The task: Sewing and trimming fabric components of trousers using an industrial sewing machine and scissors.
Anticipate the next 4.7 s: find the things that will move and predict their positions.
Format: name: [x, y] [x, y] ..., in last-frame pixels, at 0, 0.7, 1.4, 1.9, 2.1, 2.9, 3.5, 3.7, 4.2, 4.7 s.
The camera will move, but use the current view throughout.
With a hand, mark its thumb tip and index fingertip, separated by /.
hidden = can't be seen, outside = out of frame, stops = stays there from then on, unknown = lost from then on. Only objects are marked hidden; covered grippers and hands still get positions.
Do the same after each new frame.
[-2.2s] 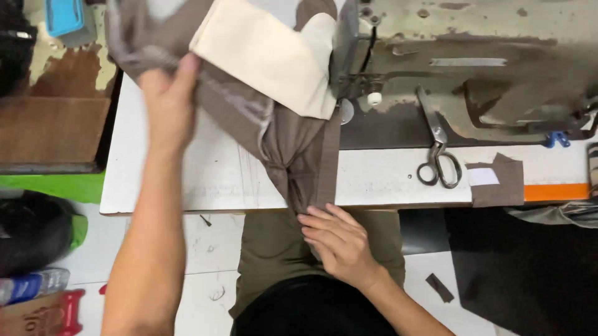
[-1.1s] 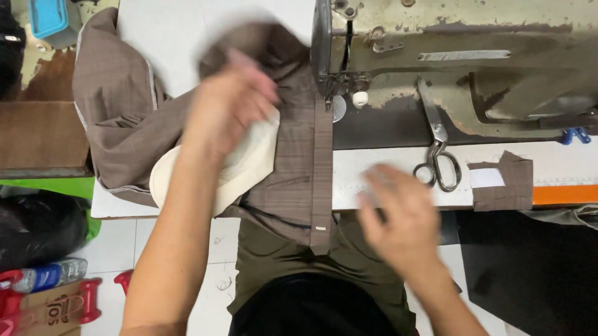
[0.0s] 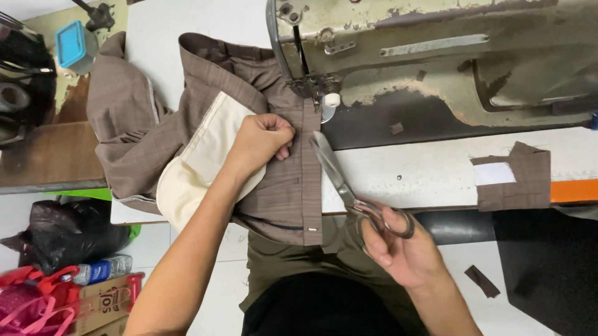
brown trousers with cream pocket lining: [207, 138] [206, 143] [191, 144] [193, 114] [191, 115] [186, 113] stops
large metal tailor's scissors: [350, 198] [350, 194] [447, 149] [434, 125] [426, 127] [426, 127] [401, 177] [333, 199] [327, 190] [429, 135]
left hand: [288, 135]/[289, 139] [287, 140]/[290, 144] [306, 188]/[297, 154] [314, 154]/[289, 96] [292, 167]/[259, 120] [290, 140]/[295, 137] [298, 141]/[300, 138] stops
right hand: [386, 209]/[353, 207] [374, 216]/[358, 194] [439, 188]/[448, 154] [416, 165]/[425, 137] [298, 218]/[299, 188] [346, 200]/[342, 183] [409, 200]/[412, 176] [358, 231]/[353, 204] [324, 222]/[338, 190] [414, 173]/[425, 140]

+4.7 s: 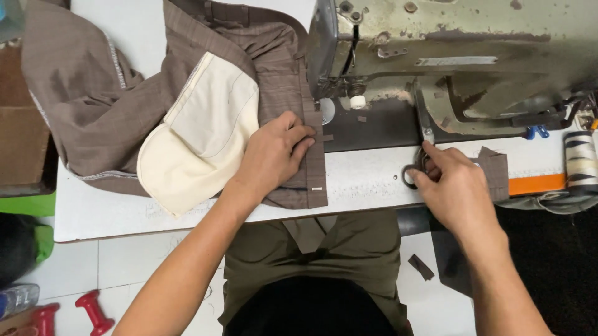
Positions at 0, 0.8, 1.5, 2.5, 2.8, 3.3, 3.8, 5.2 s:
brown trousers with cream pocket lining: [185, 105] [191, 98] [193, 98] [193, 98] [192, 98] [194, 94] [190, 94] [189, 94]
left hand: [311, 141]/[311, 135] [318, 141]/[318, 138] [318, 136]/[320, 132] [316, 135]/[317, 132] [317, 134]/[316, 132] [317, 136]/[316, 134] [293, 137]/[291, 135] [316, 137]/[311, 135]
right hand: [416, 174]/[424, 145] [333, 133]/[331, 129] [327, 138]/[325, 138] [327, 138]/[326, 134] [330, 138]/[329, 129] [328, 139]/[327, 129] [315, 171]/[317, 147] [322, 134]/[320, 133]

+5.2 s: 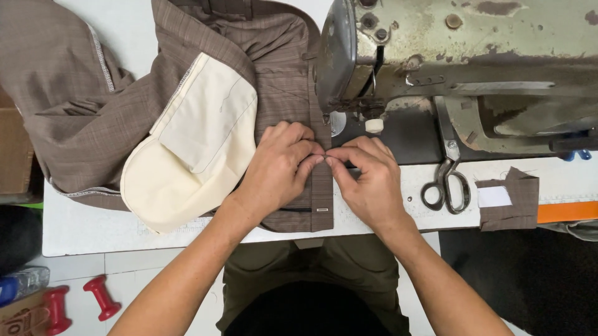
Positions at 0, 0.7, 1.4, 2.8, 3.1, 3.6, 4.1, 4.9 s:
brown trousers with cream pocket lining: [178, 110] [178, 110] [181, 110] [173, 87] [174, 85] stops
left hand: [322, 158]/[317, 155] [323, 157]/[317, 155] [322, 156]/[317, 155] [318, 128]/[316, 125] [319, 126]/[316, 125] stops
right hand: [329, 156]/[327, 155] [328, 161]/[330, 155] [324, 198]/[327, 182] [321, 174]/[323, 149] [321, 173]/[324, 147] [521, 161]/[536, 147] [509, 163]/[517, 157] [509, 161]/[515, 156]

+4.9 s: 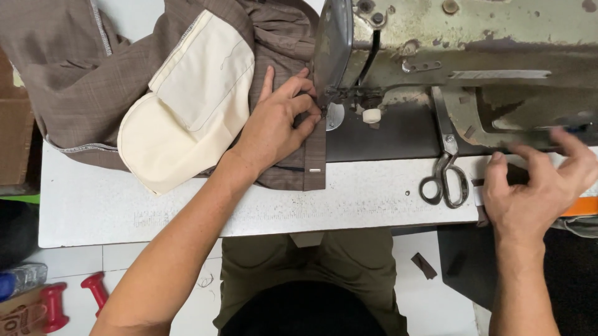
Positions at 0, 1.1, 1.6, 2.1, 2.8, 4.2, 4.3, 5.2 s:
brown trousers with cream pocket lining: [176, 75] [175, 74] [178, 75] [122, 86] [109, 121] [127, 175] [129, 171] [155, 160]
left hand: [318, 116]/[316, 121] [317, 118]/[313, 116] [305, 69]/[282, 51] [228, 64]/[218, 73] [223, 97]/[208, 100] [262, 182]/[258, 170] [274, 164]/[269, 152] [303, 177]/[297, 136]

